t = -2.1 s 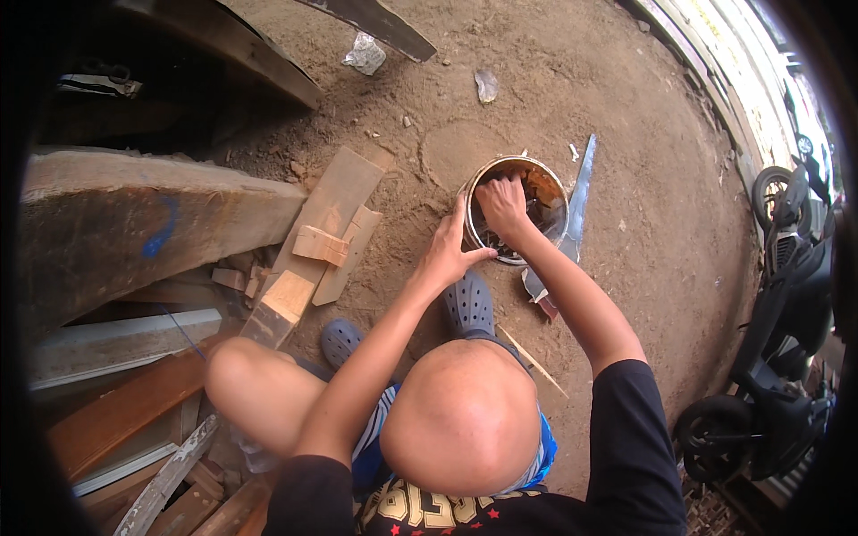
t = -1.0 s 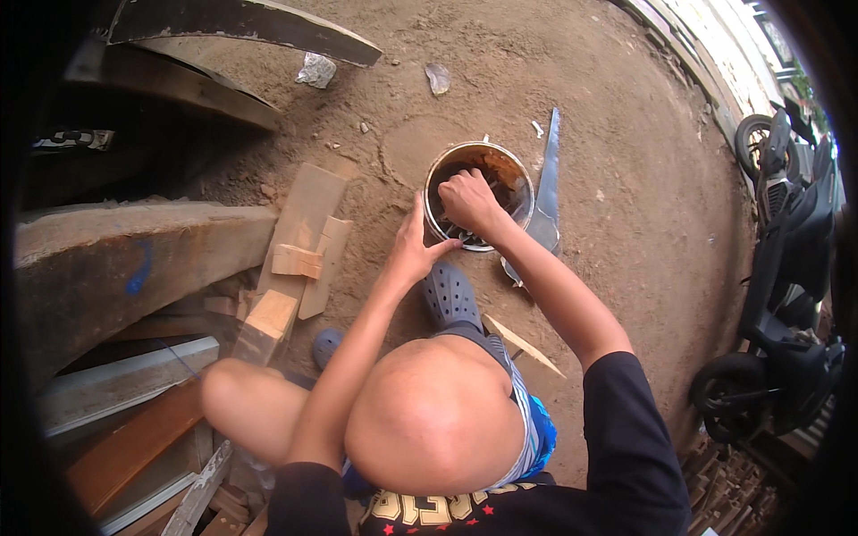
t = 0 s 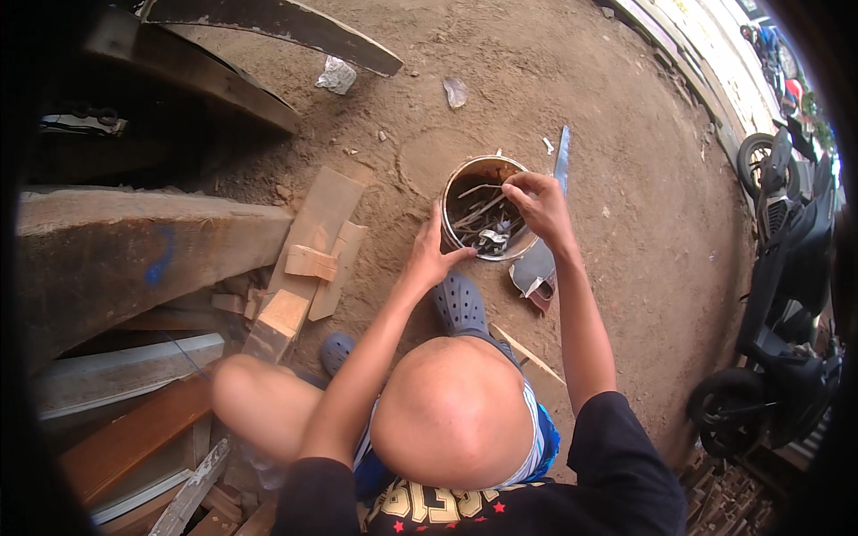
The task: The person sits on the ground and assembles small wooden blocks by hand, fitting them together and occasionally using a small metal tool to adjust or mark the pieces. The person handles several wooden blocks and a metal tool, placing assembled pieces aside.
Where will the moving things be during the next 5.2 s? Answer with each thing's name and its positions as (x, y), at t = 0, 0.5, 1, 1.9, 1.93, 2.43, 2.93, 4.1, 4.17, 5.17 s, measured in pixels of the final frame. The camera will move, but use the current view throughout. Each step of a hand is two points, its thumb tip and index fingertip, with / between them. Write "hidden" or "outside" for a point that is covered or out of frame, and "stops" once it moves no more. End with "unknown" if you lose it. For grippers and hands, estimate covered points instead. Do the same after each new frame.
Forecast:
right hand: (504, 187)/(506, 188) (530, 197)/(534, 190) (497, 211)/(498, 212) (485, 227)/(486, 219) (485, 223)/(486, 215) (485, 213)/(481, 204) (475, 230)/(478, 229) (481, 238)/(480, 231) (483, 237)/(479, 229) (516, 175)/(508, 172)

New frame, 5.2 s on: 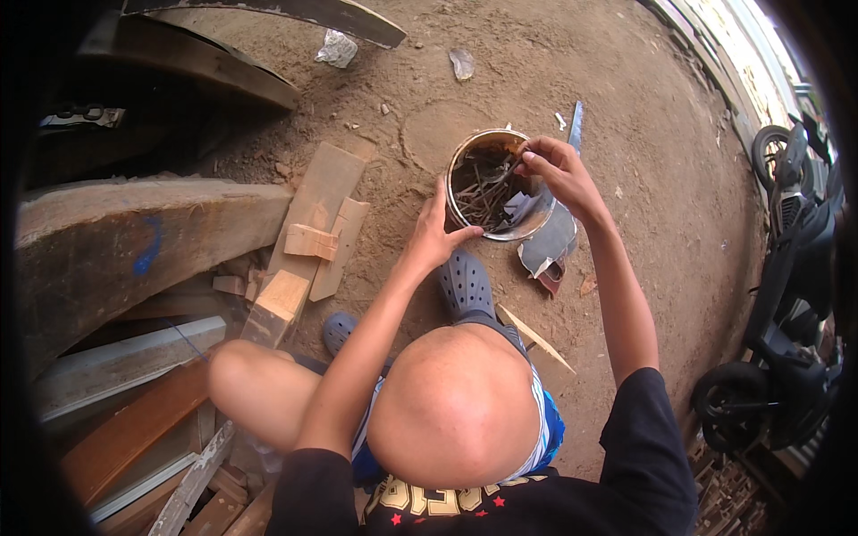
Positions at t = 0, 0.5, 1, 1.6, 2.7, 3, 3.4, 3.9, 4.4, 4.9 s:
right hand: (526, 151)/(517, 147) (512, 203)/(507, 194) (502, 220)/(502, 216) (504, 222)/(507, 221) (486, 219)/(492, 219) (505, 214)/(505, 214) (499, 216)/(501, 218) (501, 214)/(505, 210) stops

